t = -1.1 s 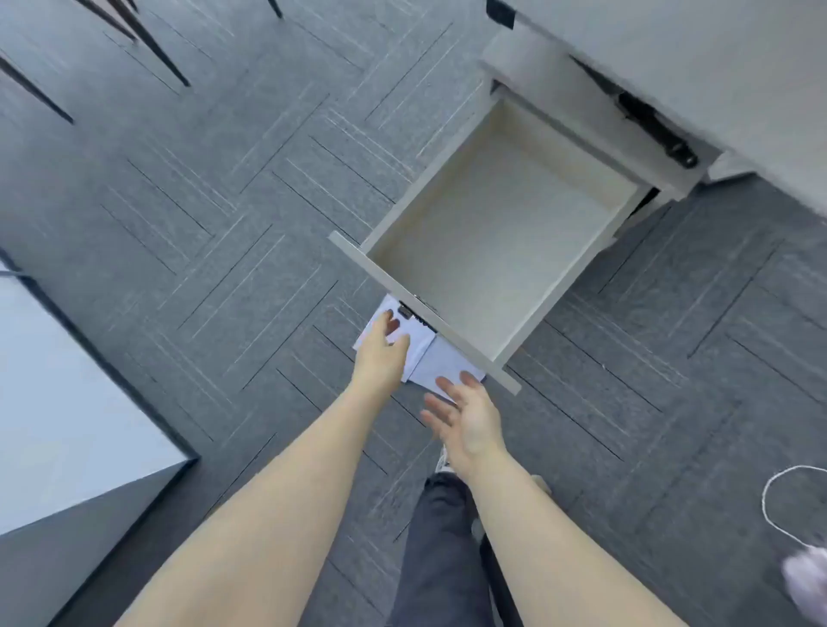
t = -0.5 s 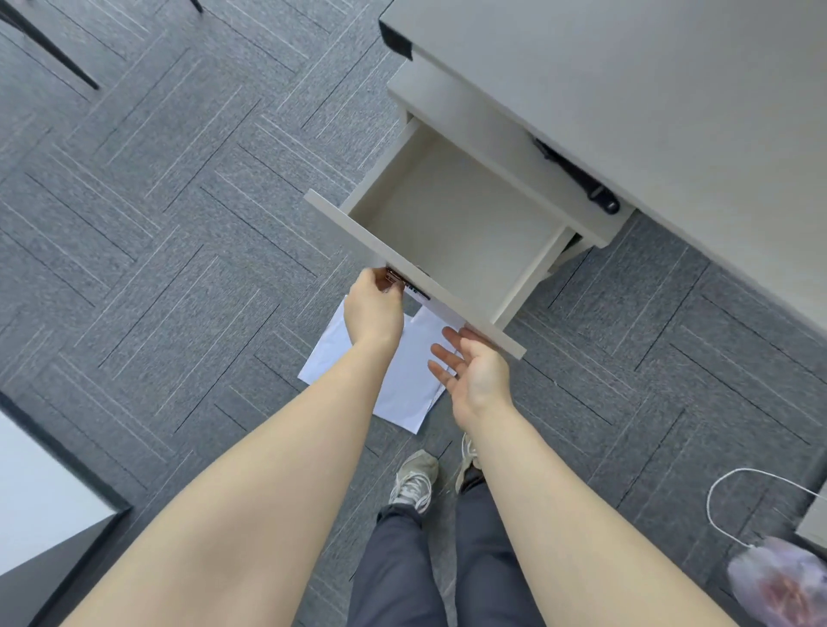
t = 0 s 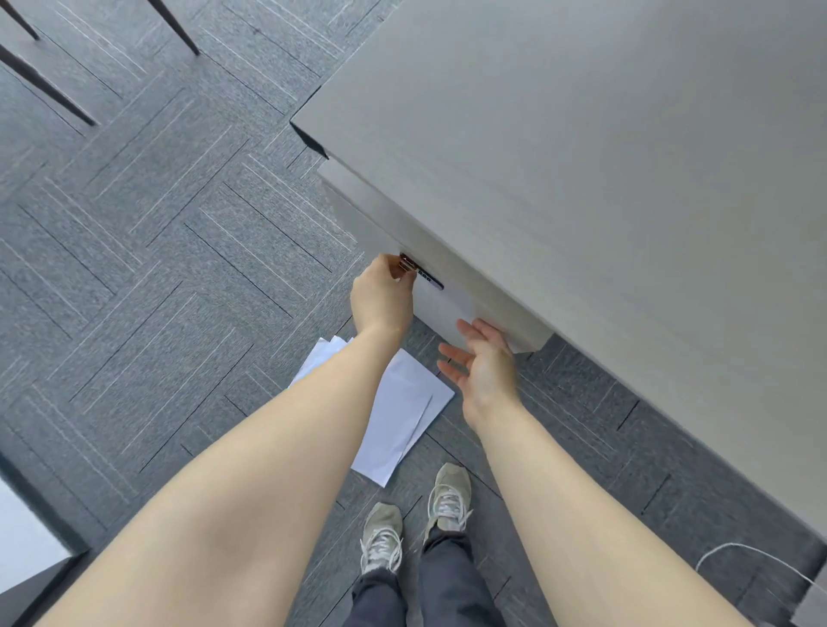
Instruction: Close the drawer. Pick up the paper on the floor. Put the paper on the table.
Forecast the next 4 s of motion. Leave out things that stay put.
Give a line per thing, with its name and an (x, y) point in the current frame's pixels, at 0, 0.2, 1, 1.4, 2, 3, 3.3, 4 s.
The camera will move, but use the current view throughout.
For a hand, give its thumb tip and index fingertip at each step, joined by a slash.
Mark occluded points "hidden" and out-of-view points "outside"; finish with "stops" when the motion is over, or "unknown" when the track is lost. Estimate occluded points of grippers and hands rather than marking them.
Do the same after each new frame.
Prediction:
stack of white paper sheets: (385, 403) (385, 403) (385, 403) (385, 403) (382, 395) (355, 357) (339, 263) (743, 114)
left hand: (408, 269)/(400, 266) (410, 269)/(402, 266) (345, 331)/(343, 329) (266, 419)/(267, 415) (313, 393)/(299, 382) (283, 394)/(284, 386) (159, 337)/(162, 328) outside
right hand: (469, 337)/(472, 320) (475, 348)/(473, 320) (440, 364)/(445, 348) (366, 452)/(380, 441) (390, 423)/(407, 430) (336, 405)/(340, 415) (255, 377)/(269, 351) outside

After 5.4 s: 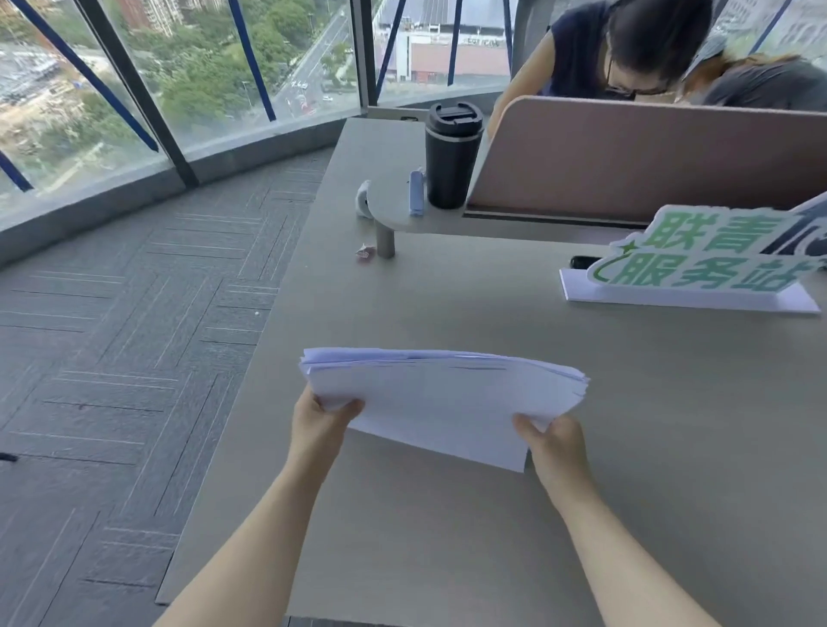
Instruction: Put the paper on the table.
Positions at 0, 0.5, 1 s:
stack of white paper sheets: (442, 403) (357, 350) (354, 349)
left hand: (360, 406)/(355, 382) (282, 342)/(270, 344) (285, 344)/(266, 335)
right hand: (514, 418)/(509, 405) (425, 348)/(419, 353) (408, 343)/(427, 345)

